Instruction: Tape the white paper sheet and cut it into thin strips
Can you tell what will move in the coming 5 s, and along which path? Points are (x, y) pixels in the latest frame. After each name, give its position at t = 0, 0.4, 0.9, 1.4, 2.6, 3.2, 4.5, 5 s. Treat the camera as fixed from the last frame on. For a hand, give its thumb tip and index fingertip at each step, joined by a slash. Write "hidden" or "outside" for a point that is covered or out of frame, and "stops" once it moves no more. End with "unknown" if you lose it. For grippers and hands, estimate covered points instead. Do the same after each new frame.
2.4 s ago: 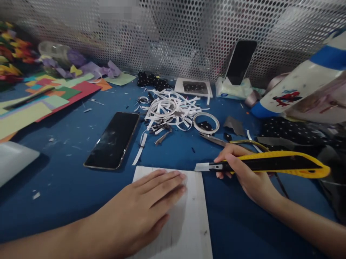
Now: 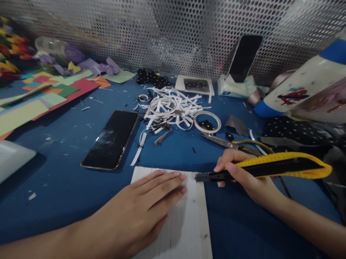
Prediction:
yellow and black utility knife: (268, 168) (266, 173) (265, 178) (266, 186) (276, 191) (278, 191) (285, 188) (287, 185)
white paper sheet: (172, 219) (172, 221) (171, 220) (167, 220) (170, 225) (172, 230) (175, 230) (172, 218)
thin white strip: hidden hidden (195, 216) (199, 227) (189, 225) outside (199, 210) hidden
left hand: (164, 208)/(190, 193) (163, 208)/(189, 193) (165, 209)/(188, 194) (165, 210)/(188, 194) (178, 241)/(185, 231) outside (205, 218)/(202, 216) (212, 204)/(202, 211)
right hand: (223, 163)/(218, 173) (221, 172)/(219, 182) (221, 183)/(218, 192) (222, 199)/(218, 205) (229, 192)/(224, 204) (228, 187)/(226, 199) (231, 179)/(227, 193) (228, 177)/(226, 191)

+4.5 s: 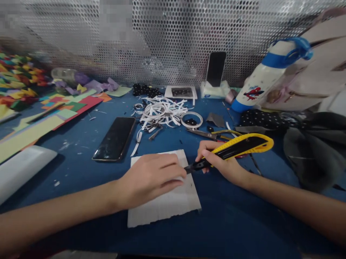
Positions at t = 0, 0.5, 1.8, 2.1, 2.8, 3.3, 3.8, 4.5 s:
yellow and black utility knife: (231, 150) (234, 149) (234, 152) (257, 156) (227, 142) stops
left hand: (182, 178)/(181, 179) (191, 174)/(185, 181) (162, 146)/(173, 138) (158, 177)/(171, 165) (154, 200)/(173, 171) (155, 196)/(174, 171) stops
right hand: (199, 151)/(200, 163) (199, 151)/(200, 163) (199, 152)/(201, 164) (211, 149)/(207, 163) (198, 141)/(194, 149) stops

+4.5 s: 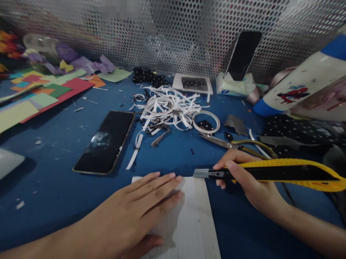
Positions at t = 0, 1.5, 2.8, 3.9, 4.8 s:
left hand: (156, 226)/(184, 198) (152, 219)/(184, 198) (152, 220)/(185, 199) (153, 219)/(185, 197) (157, 224)/(184, 199)

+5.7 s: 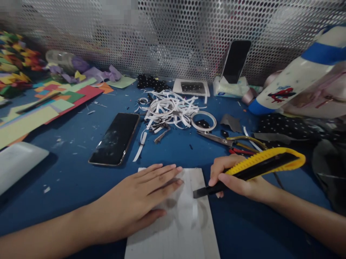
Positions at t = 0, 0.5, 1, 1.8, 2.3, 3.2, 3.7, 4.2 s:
yellow and black utility knife: (254, 168) (254, 177) (257, 170) (255, 180) (258, 195) (262, 189) (259, 182) (259, 186)
thin white strip: (195, 211) (199, 228) (200, 217) (204, 237) outside outside outside outside
left hand: (160, 204)/(183, 184) (161, 203)/(184, 185) (162, 193)/(182, 177) (165, 204)/(182, 193) (165, 206)/(183, 191) (168, 208)/(181, 194) outside outside
right hand: (214, 177)/(211, 186) (217, 193)/(213, 200) (217, 179)/(212, 186) (216, 200)/(213, 207) (216, 224)/(216, 232) (220, 210)/(221, 225) (216, 194)/(216, 205) (218, 196)/(218, 207)

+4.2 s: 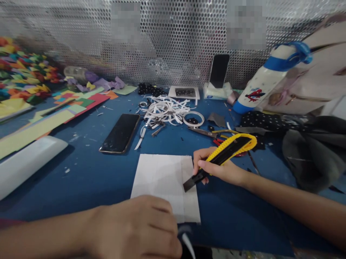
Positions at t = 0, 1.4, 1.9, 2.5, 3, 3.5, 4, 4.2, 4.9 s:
yellow and black utility knife: (223, 155) (227, 142) (224, 140) (225, 141) (225, 141) (224, 140) (222, 140) (221, 140) (221, 146)
left hand: outside (158, 173)/(174, 164) (159, 172)/(173, 163) stops
right hand: (194, 164)/(197, 175) (199, 138)/(197, 146) (198, 140)/(196, 147) (198, 139)/(196, 147) (198, 140)/(196, 147) (199, 140)/(197, 148) (196, 141)/(195, 149) (195, 142)/(194, 151) (192, 152)/(194, 161)

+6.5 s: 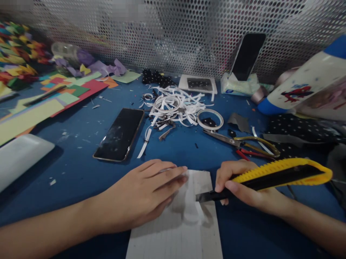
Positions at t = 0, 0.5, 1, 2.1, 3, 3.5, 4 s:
yellow and black utility knife: (269, 178) (269, 186) (272, 195) (274, 181) (270, 191) (272, 187) (279, 181)
white paper sheet: (176, 214) (176, 214) (175, 217) (180, 187) stops
thin white strip: (200, 212) (202, 216) (207, 225) (203, 210) (211, 222) (209, 211) (210, 207)
left hand: (172, 192)/(189, 182) (173, 192)/(188, 183) (172, 192)/(188, 183) (172, 203)/(194, 188) (171, 201)/(195, 189) (170, 202)/(191, 194) (180, 231)/(212, 222)
right hand: (220, 184)/(219, 193) (219, 195)/(220, 203) (221, 215)/(221, 218) (224, 183)/(222, 195) (224, 213)/(222, 218) (227, 200)/(226, 211) (224, 183)/(224, 197)

